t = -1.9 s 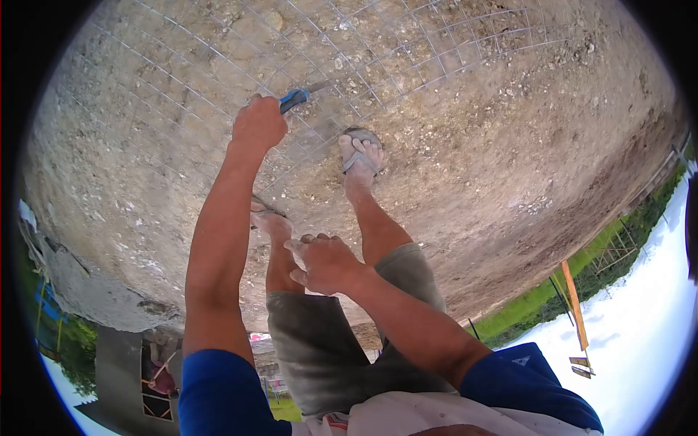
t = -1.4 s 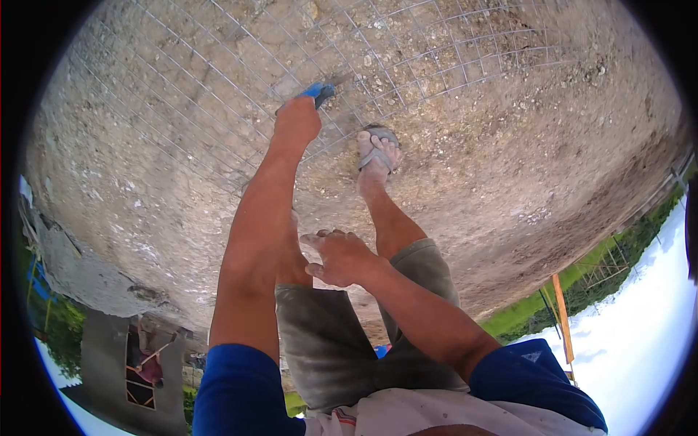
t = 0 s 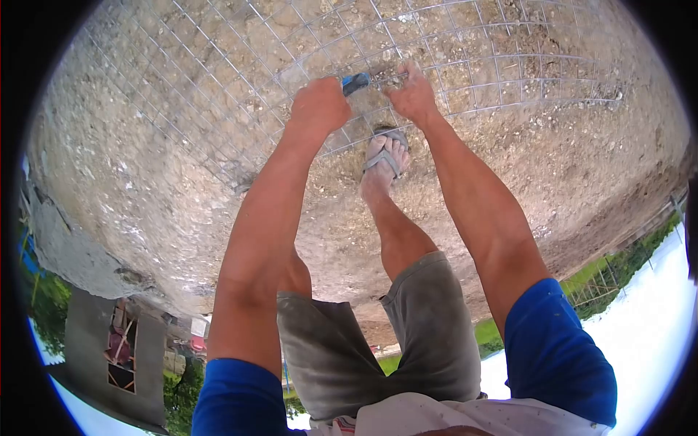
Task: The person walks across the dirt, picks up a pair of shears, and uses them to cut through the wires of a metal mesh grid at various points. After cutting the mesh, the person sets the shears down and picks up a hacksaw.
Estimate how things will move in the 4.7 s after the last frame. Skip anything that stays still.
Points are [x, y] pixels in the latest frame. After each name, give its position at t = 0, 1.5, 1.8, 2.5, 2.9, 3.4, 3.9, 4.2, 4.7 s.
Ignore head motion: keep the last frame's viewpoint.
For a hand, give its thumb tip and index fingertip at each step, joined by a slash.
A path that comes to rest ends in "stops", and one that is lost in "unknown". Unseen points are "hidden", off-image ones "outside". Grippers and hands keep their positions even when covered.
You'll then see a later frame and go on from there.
blue-handled shears: [359, 81] [353, 78] [348, 84] [348, 84] [348, 84] [348, 84] [356, 82] [295, 108] [320, 93]
left hand: [341, 104]/[332, 101] [336, 96]/[327, 94] [329, 125]/[303, 91] [207, 372]/[196, 358] [230, 358]/[214, 341] [335, 152]/[323, 120] [345, 108]/[341, 96] [281, 136]/[286, 128] [300, 117]/[306, 105]
right hand: [382, 89]/[400, 74] [380, 79]/[396, 64] [405, 136]/[423, 96] [487, 354]/[506, 343] [322, 409]/[344, 369] [287, 281]/[290, 262] [298, 279]/[298, 255] [298, 267]/[299, 243] [369, 115]/[387, 86]

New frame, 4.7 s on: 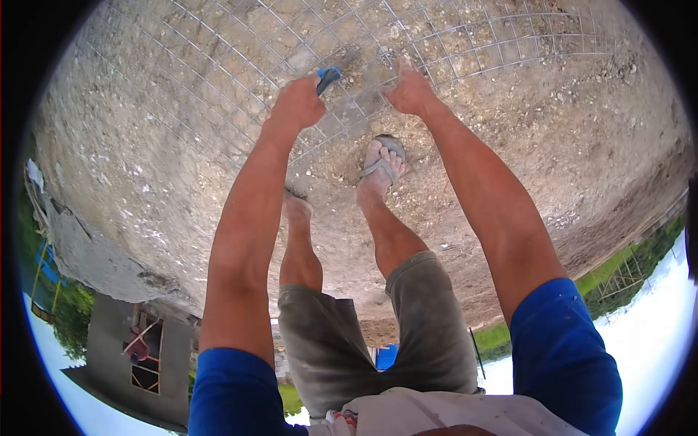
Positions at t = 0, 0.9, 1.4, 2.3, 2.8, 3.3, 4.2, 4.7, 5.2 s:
blue-handled shears: [329, 75] [337, 74] [336, 71] [278, 97] [278, 97] [325, 70] [308, 88] [273, 115] [273, 115]
left hand: [310, 99]/[315, 87] [315, 96]/[317, 91] [314, 96]/[313, 71] [214, 380]/[205, 366] [226, 294]/[208, 266] [313, 89]/[304, 81] [295, 110]/[288, 102] [217, 270]/[193, 232] [219, 365]/[209, 349]
right hand: [382, 93]/[399, 64] [381, 99]/[384, 61] [382, 100]/[394, 59] [518, 336]/[529, 325] [300, 186]/[306, 158] [374, 93]/[396, 59] [374, 97]/[391, 64] [479, 299]/[492, 272] [506, 341]/[527, 323]

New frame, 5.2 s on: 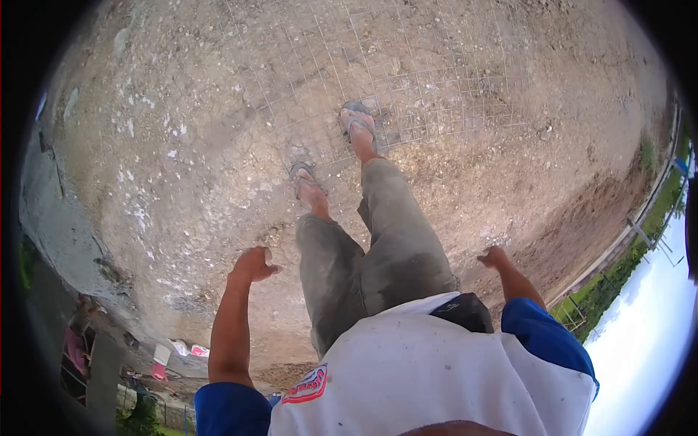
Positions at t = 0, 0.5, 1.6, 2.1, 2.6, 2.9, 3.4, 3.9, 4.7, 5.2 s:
blue-handled shears: [367, 122] [367, 122] [363, 123] [364, 121] [353, 126] [353, 126] [353, 126] [368, 120] [343, 134] [346, 130]
left hand: [279, 273]/[268, 261] [344, 170]/[339, 149] [341, 137]/[344, 132] [345, 133]/[346, 127] [283, 236]/[278, 214] [275, 275]/[275, 262] [319, 183]/[310, 162] [342, 142]/[341, 135] [331, 150]/[324, 150] [337, 142]/[329, 138]
right hand: [477, 260]/[486, 253] [381, 151]/[384, 142] [380, 143]/[380, 142] [378, 144]/[381, 130] [453, 268]/[459, 258] [459, 272]/[464, 260] [332, 177]/[332, 164] [343, 200]/[339, 193] [362, 148]/[369, 132] [365, 146]/[367, 149]

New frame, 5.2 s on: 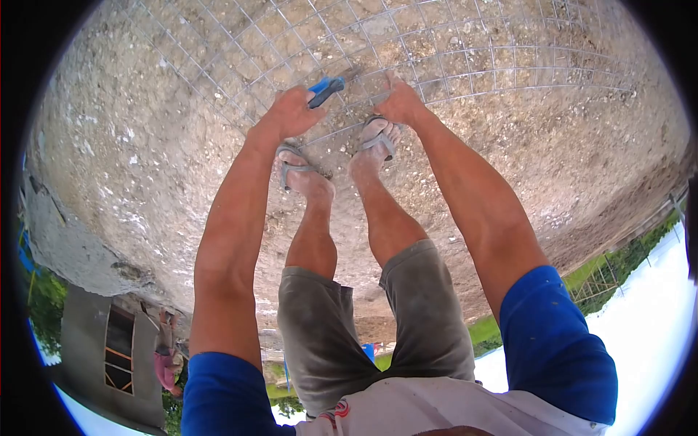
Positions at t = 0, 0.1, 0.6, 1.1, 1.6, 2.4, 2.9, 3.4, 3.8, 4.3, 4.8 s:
blue-handled shears: [330, 86] [332, 85] [332, 82] [308, 91] [308, 91] [308, 91] [330, 83] [282, 104] [292, 97] [303, 96] [298, 97]
left hand: [319, 110]/[304, 104] [322, 109]/[307, 104] [314, 108]/[306, 105] [256, 291]/[238, 260] [244, 373]/[230, 350] [259, 290]/[229, 255] [326, 106]/[313, 99] [276, 125]/[269, 113] [286, 121]/[275, 108] [296, 120]/[287, 108] [284, 136]/[265, 102]
right hand: [378, 106]/[383, 109] [380, 108]/[386, 109] [374, 112]/[381, 73] [485, 270]/[486, 255] [530, 317]/[532, 298] [392, 215]/[395, 163] [334, 269]/[322, 235] [323, 157]/[334, 129] [341, 111]/[360, 83] [348, 108]/[364, 81] [368, 137]/[388, 101]

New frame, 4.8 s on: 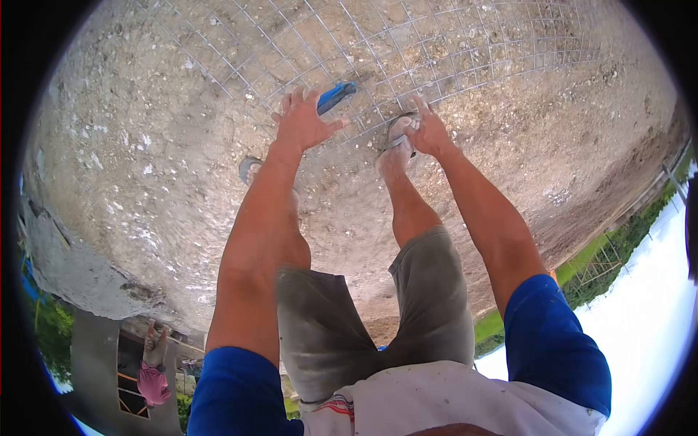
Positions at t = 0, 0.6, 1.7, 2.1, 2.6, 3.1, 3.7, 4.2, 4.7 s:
blue-handled shears: [340, 94] [340, 94] [348, 94] [342, 90] [316, 118] [313, 117] [325, 108] [311, 109] [311, 109]
left hand: [338, 126]/[316, 96] [202, 331]/[194, 308] [343, 123]/[340, 103] [319, 115]/[320, 103] [296, 146]/[294, 126] [293, 141]/[297, 133] [306, 130]/[308, 119] [306, 136]/[296, 107] [201, 288]/[194, 266]
right hand: [406, 127]/[418, 97] [485, 326]/[492, 310] [299, 278]/[297, 257] [340, 183]/[351, 159] [361, 118]/[379, 92] [362, 119]/[369, 94] [364, 116]/[370, 100] [371, 133]/[381, 99] [477, 325]/[484, 309]

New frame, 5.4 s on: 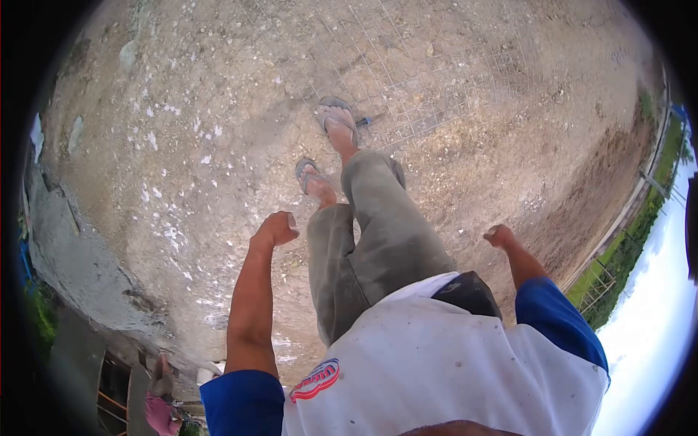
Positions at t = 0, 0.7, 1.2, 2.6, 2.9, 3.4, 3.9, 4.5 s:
blue-handled shears: [363, 122] [363, 122] [367, 120] [372, 118] [396, 130] [360, 127] [358, 126] hidden
left hand: [295, 235]/[291, 224] [328, 174]/[317, 160] [362, 130]/[359, 122] [360, 134]/[357, 133] [393, 144]/[390, 146] [355, 141]/[348, 143] [350, 136]/[345, 132] [276, 230]/[267, 221]
right hand: [483, 237]/[490, 231] [359, 199]/[357, 187] [354, 203]/[351, 194] [381, 143]/[388, 137] [376, 149]/[379, 141] [380, 140]/[386, 136] [379, 145]/[386, 127] [472, 242]/[475, 236]

